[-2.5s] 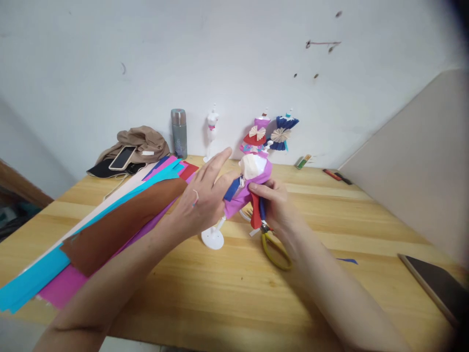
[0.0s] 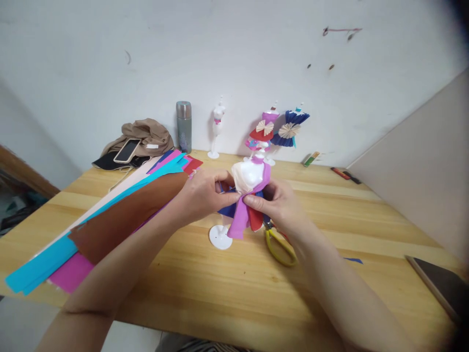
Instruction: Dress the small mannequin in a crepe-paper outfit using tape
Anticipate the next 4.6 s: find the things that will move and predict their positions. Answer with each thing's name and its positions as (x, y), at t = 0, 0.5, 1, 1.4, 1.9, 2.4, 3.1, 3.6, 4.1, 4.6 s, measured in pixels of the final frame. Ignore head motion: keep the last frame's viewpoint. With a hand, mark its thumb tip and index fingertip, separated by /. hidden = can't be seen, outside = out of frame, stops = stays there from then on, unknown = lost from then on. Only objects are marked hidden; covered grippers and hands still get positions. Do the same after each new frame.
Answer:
left hand: (237, 196)/(237, 192) (241, 195)/(240, 193) (243, 193)/(240, 189) (239, 191)/(234, 194) (240, 196)/(240, 195) (243, 184)/(247, 185) (237, 182)/(259, 163) (241, 186)/(253, 165) (247, 188)/(254, 163) (247, 189)/(250, 164)
right hand: (238, 196)/(241, 188) (238, 197)/(241, 189) (236, 202)/(239, 187) (266, 180)/(243, 181) (260, 177)/(257, 159) (259, 178)/(260, 158) (257, 180)/(257, 159) (257, 181)/(256, 162) (257, 181)/(255, 161) (267, 177)/(252, 160)

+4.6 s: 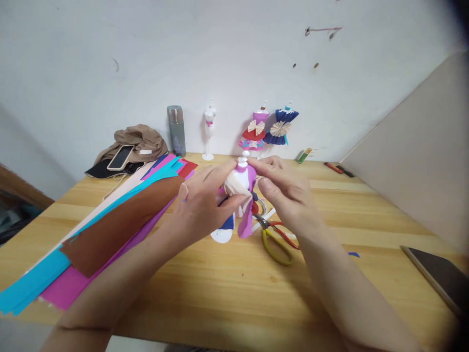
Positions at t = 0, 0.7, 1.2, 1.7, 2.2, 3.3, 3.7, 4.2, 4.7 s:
small mannequin in white, purple, blue and red crepe-paper outfit: (236, 197) (226, 190) (227, 190) (230, 192) (232, 192) (231, 191) (234, 193) stops
left hand: (237, 191)/(239, 166) (226, 184)/(229, 161) (226, 183)/(231, 164) (229, 185)/(234, 163) (227, 186)/(235, 165) (228, 184)/(236, 165) (234, 190)/(240, 162) (230, 190)/(240, 160) (230, 190)/(236, 146)
right hand: (255, 178)/(239, 162) (243, 196)/(246, 202) (237, 197)/(241, 205) (254, 199)/(257, 209) (247, 192)/(254, 207) (241, 194)/(249, 204) (251, 196)/(255, 211) (256, 199)/(258, 212) (258, 199)/(246, 200)

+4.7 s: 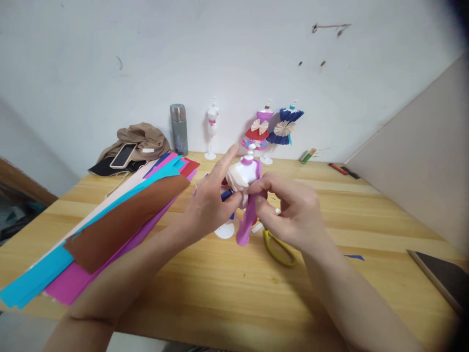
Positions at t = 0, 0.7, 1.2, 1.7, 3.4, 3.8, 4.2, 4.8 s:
right hand: (262, 199)/(250, 200) (256, 194)/(255, 203) (261, 200)/(255, 205) (252, 198)/(251, 203) unknown

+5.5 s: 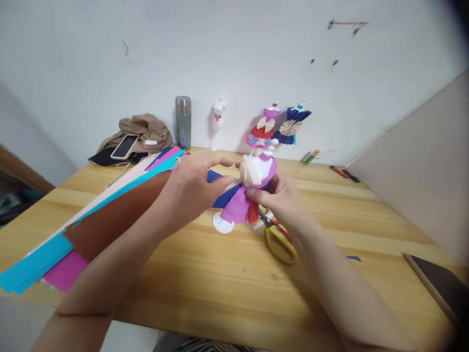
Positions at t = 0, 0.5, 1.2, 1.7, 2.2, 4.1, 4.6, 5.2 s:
left hand: (232, 178)/(239, 168) (242, 185)/(242, 185) (247, 188)/(245, 181) (242, 185)/(246, 177) (241, 184)/(243, 176) (240, 182)/(233, 183) (243, 184)/(244, 179) (247, 184)/(252, 178)
right hand: (242, 191)/(243, 179) (242, 189)/(242, 178) (246, 198)/(243, 178) (243, 190)/(265, 142) (246, 184)/(249, 198) (257, 143)/(242, 158) (248, 164)/(244, 152) (250, 165)/(244, 159)

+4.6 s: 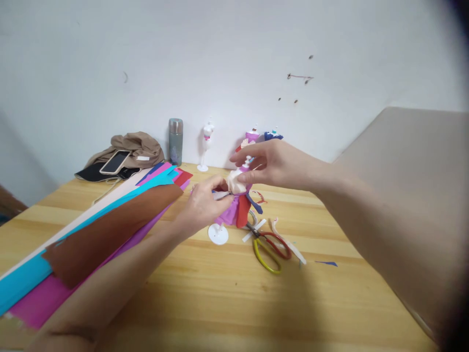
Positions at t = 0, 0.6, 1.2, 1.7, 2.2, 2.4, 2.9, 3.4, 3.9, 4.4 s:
left hand: (232, 196)/(232, 192) (236, 197)/(240, 190) (232, 194)/(238, 191) (230, 194)/(236, 192) (231, 194)/(236, 194) (232, 195)/(238, 192) (229, 186)/(215, 199) (237, 194)/(234, 207) (233, 197)/(234, 210) (237, 199)/(243, 199)
right hand: (236, 179)/(232, 169) (237, 179)/(232, 174) (239, 176)/(238, 173) (233, 178)/(234, 173) (257, 155)/(244, 143) (266, 180)/(265, 176) (233, 206)/(246, 205) (242, 200)/(249, 205) (241, 200)/(250, 205) (251, 206)/(255, 211)

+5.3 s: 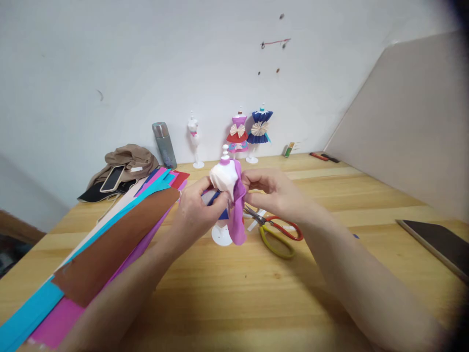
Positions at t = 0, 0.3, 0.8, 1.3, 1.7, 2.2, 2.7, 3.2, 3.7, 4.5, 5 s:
small mannequin in white, purple, blue and red crepe-paper outfit: (225, 195) (226, 196) (226, 195) (227, 195) (228, 196) (228, 197) (230, 196) (229, 196) (229, 196) (232, 198) (235, 198)
left hand: (224, 194)/(225, 192) (225, 195)/(226, 192) (222, 196)/(224, 193) (224, 196)/(224, 194) (224, 197)/(226, 196) (226, 196)/(227, 194) (226, 196)/(227, 194) (226, 196)/(226, 195) (227, 196)/(226, 193) (229, 200)/(230, 197) (227, 197)/(235, 194)
right hand: (241, 198)/(248, 201) (242, 197)/(251, 203) (256, 185)/(262, 193) (246, 193)/(243, 203) (246, 186)/(238, 193) (248, 187)/(246, 197) (253, 179)/(261, 179) (261, 198)/(269, 209) (245, 208)/(238, 216) (234, 178)/(229, 164) (233, 173)/(229, 168)

